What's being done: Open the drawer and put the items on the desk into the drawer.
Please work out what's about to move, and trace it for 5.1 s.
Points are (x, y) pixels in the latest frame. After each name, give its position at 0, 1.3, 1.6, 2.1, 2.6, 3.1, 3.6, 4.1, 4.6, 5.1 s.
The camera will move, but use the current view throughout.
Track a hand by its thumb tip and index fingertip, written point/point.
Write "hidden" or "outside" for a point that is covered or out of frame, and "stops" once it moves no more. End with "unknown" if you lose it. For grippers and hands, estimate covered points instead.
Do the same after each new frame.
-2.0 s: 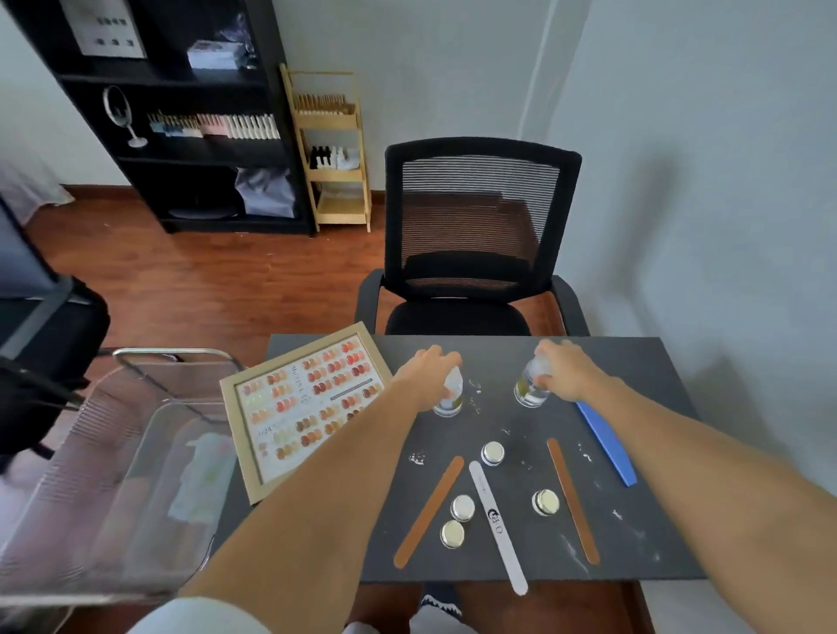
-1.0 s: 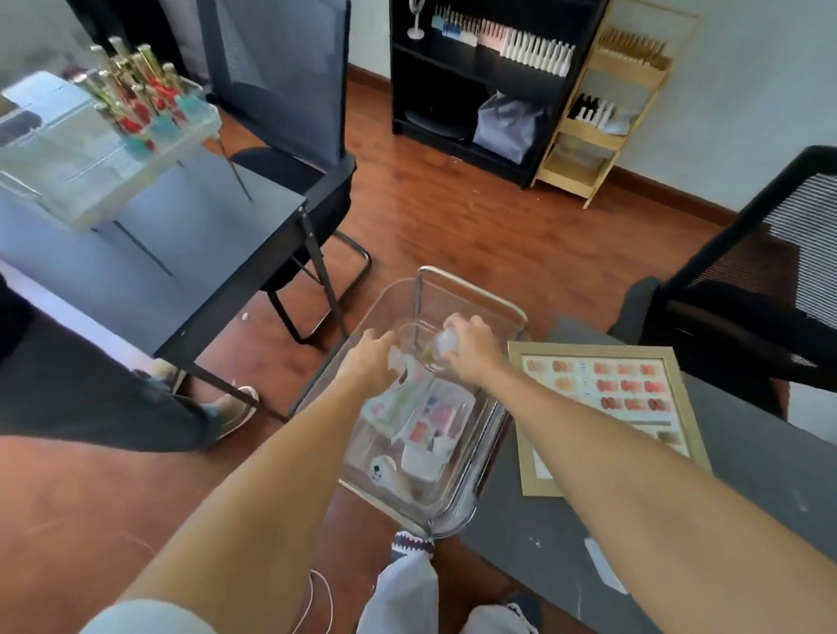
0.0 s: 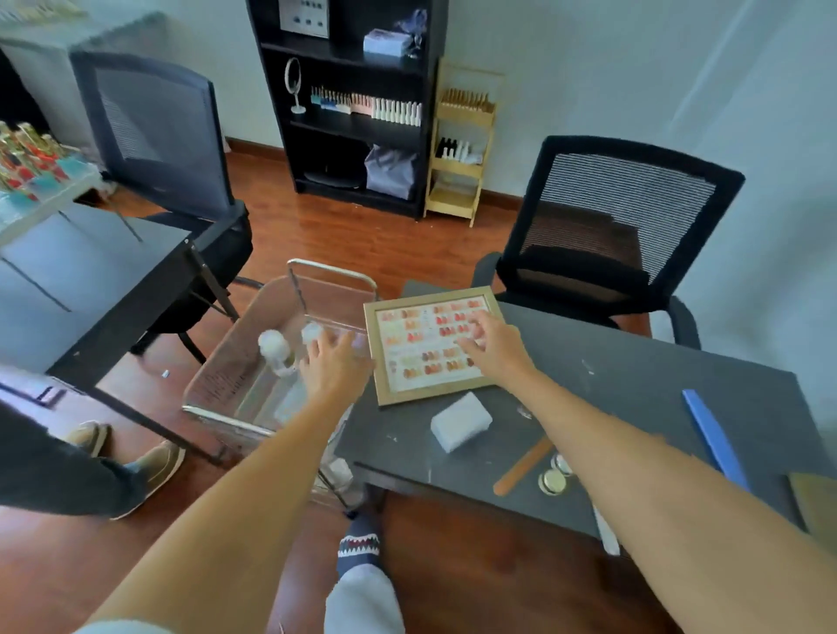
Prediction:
dark desk drawer: hidden (581, 559) (587, 578) (576, 622) stops
white rectangular block: (460, 422) (460, 422) (460, 422) (460, 422) (460, 422) (480, 426) (407, 566) (384, 574) (364, 585) (370, 581)
small round jar: (564, 464) (564, 464) (564, 464) (564, 464) (564, 464) (559, 462) (546, 504) (441, 613) (410, 622) (414, 621)
small round jar: (552, 482) (552, 482) (552, 482) (552, 482) (552, 482) (551, 487) (551, 532) (513, 564) (474, 596) (435, 628)
left hand: (369, 360)/(352, 342) (411, 516)/(445, 506) (422, 525)/(376, 548) (418, 601)/(364, 561) (438, 555)/(396, 498) (474, 441)/(484, 410) (407, 572)/(408, 534) (397, 568)/(378, 540) (367, 556)/(377, 537) (568, 448)/(569, 428)
right hand: (460, 336)/(467, 318) (695, 618)/(630, 571) (710, 625)/outside outside (644, 608)/(672, 578) (552, 468)/(567, 458) (553, 509)/(549, 495) (454, 615)/(442, 597) (444, 629)/(407, 604) (645, 536)/(637, 527)

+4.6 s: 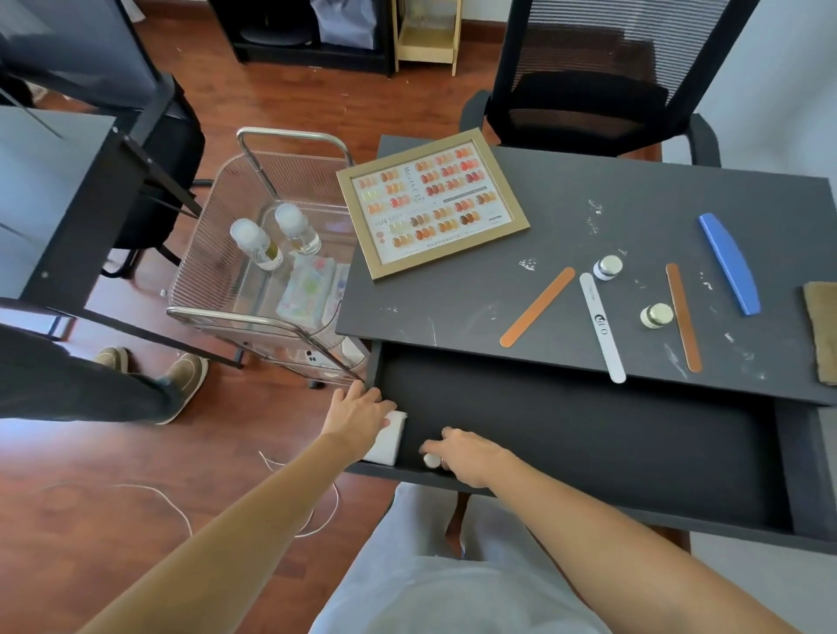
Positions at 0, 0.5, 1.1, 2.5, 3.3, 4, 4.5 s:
small round jar: (491, 431) (459, 460) stops
small round jar: (608, 268) (608, 268) (630, 266) (481, 465) stops
small round jar: (657, 315) (657, 315) (657, 316) (501, 470) (511, 468) stops
orange nail file: (538, 307) (538, 307) (538, 307) (538, 307) (547, 346) (604, 489) (616, 488)
white nail file with logo: (603, 327) (603, 327) (603, 327) (603, 327) (615, 332) (674, 440) (584, 464)
left hand: (383, 416)/(391, 399) (571, 286)/(572, 267) (618, 271)/(623, 257) (451, 449)/(480, 455) (493, 365)/(501, 356) (553, 472)/(562, 471) (571, 379)/(578, 375)
right hand: (463, 461)/(427, 448) (649, 358)/(642, 352) (669, 330)/(645, 304) (512, 462)/(495, 452) (631, 374)/(644, 367) (719, 470)/(708, 457) (630, 467)/(618, 465)

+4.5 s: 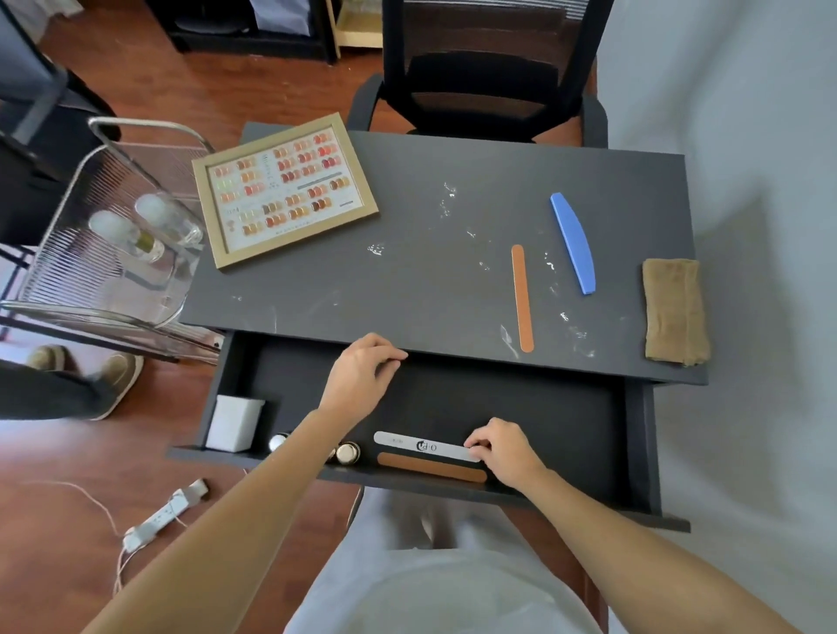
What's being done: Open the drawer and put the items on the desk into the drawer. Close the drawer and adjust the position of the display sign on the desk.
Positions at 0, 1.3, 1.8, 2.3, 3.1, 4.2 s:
dark desk drawer: (432, 425) (432, 425) (432, 425) (432, 425) (420, 415) (439, 359)
orange nail file: (522, 298) (502, 397) (440, 466) (427, 463) (427, 463) hidden
blue nail buffer: (573, 242) (572, 240) (472, 392) (436, 426) (442, 417) hidden
left hand: (392, 362)/(403, 357) (478, 389)/(480, 393) (424, 457)/(430, 458) (358, 451)/(354, 436) (276, 389)/(293, 429) (348, 314)/(344, 342)
right hand: (474, 447)/(466, 445) (581, 280)/(596, 275) (515, 431)/(516, 419) (476, 447)/(477, 437) (527, 444)/(542, 477) (539, 355)/(544, 378)

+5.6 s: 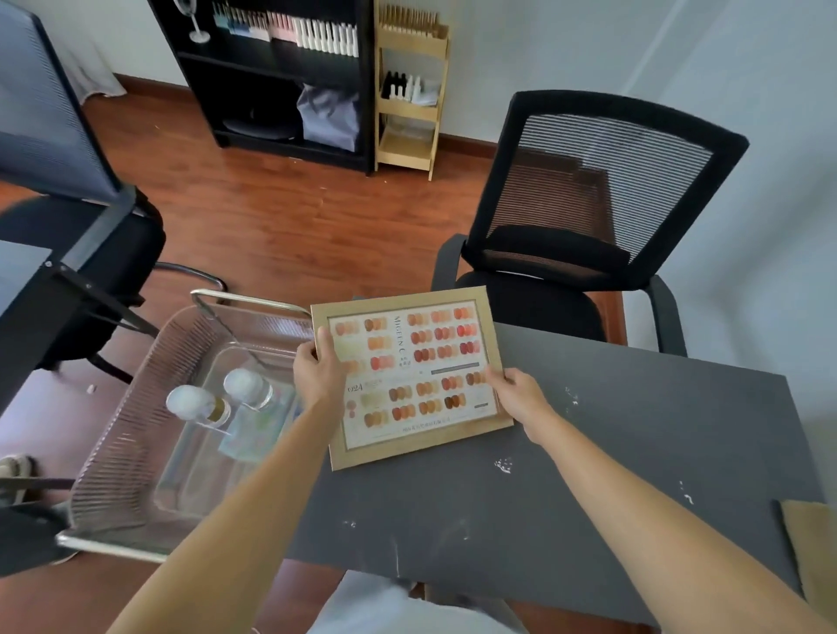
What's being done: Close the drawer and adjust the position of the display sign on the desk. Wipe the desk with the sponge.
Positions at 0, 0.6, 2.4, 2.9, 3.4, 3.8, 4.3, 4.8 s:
framed nail color display sign: (411, 374) (462, 402) (441, 374) stops
tan sponge: (813, 552) (813, 552) (813, 552) (813, 552) (813, 552) (813, 552) (801, 535) (598, 493)
left hand: (320, 328)/(332, 355) (314, 366)/(379, 392) unknown
right hand: (485, 365)/(485, 379) (551, 336)/(564, 366) (509, 271)/(524, 311) (524, 268)/(524, 304) (578, 289)/(566, 299) (743, 440)/(724, 445) (787, 550)/(810, 520) (586, 516)/(580, 475)

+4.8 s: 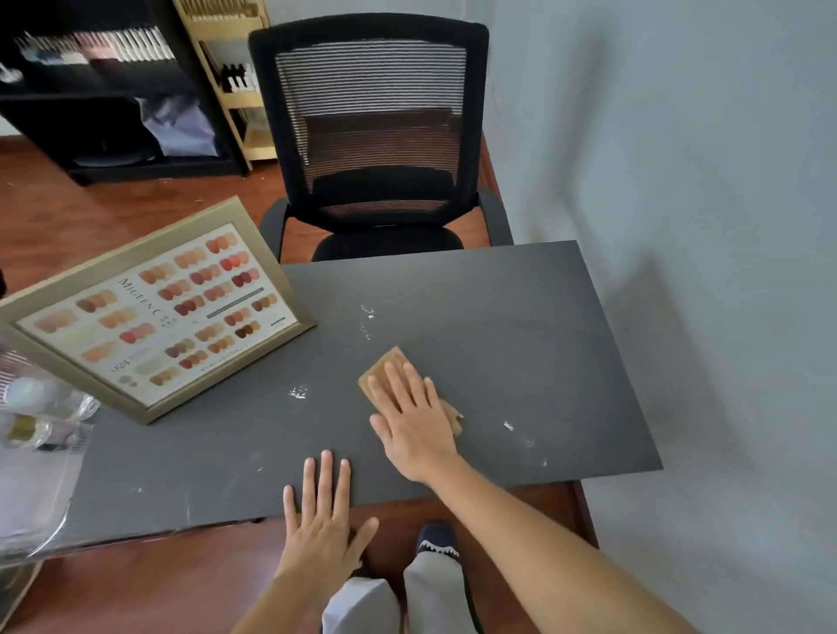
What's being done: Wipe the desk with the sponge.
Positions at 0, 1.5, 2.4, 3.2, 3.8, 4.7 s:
framed nail color display sign: (163, 314) (163, 314) (163, 314) (112, 277) outside outside
tan sponge: (407, 395) (429, 414) (560, 342) (486, 337) (209, 389) (189, 403)
left hand: (372, 509)/(335, 470) (384, 512)/(349, 451) (286, 454)/(210, 423) (19, 284)/(41, 294) outside outside
right hand: (378, 416)/(378, 381) (422, 449)/(412, 406) (543, 358)/(551, 331) (451, 352)/(476, 336) (191, 428)/(195, 392) (184, 435)/(170, 403)

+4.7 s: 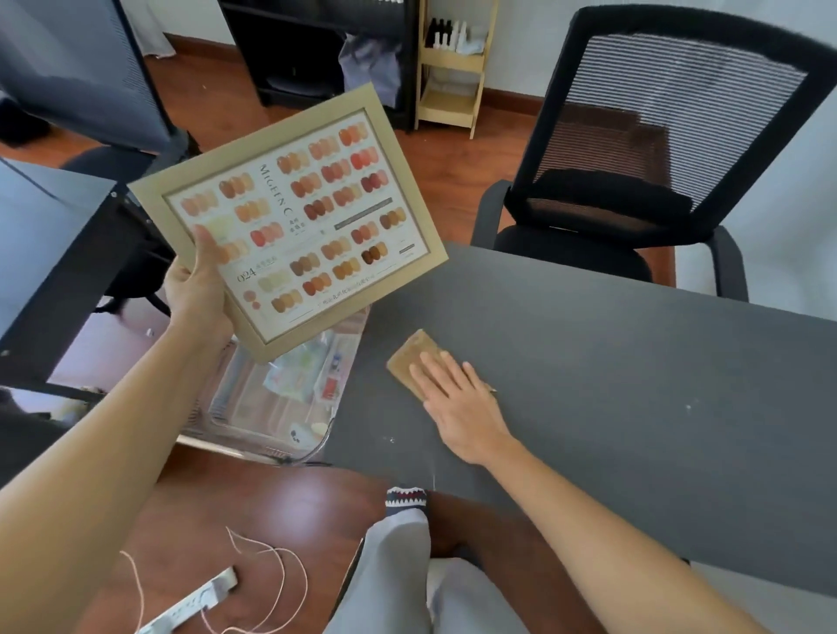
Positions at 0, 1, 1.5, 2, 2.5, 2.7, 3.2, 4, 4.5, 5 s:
framed nail color display sign: (294, 222) (259, 282) (253, 252) (287, 224) (397, 231) (421, 229) (454, 255) (472, 260) (436, 210) (482, 263)
tan sponge: (430, 370) (408, 476) (485, 410) (464, 312) (645, 378) (576, 314) (725, 408) (655, 427) (607, 387) (620, 386)
left hand: (204, 220)/(223, 241) (148, 289)/(173, 305) (148, 252)/(173, 269) (198, 238)/(208, 258) (325, 223)/(333, 248) (354, 211)/(357, 239) (385, 239)/(389, 280) (423, 276)/(405, 267) (390, 230)/(380, 228) (426, 273)/(423, 263)
right hand: (432, 402)/(421, 366) (450, 509)/(395, 477) (448, 435)/(477, 403) (456, 336)/(461, 303) (615, 397)/(630, 382) (570, 340)/(570, 306) (693, 418)/(730, 405) (626, 436)/(645, 420) (591, 421)/(599, 385) (611, 420)/(614, 382)

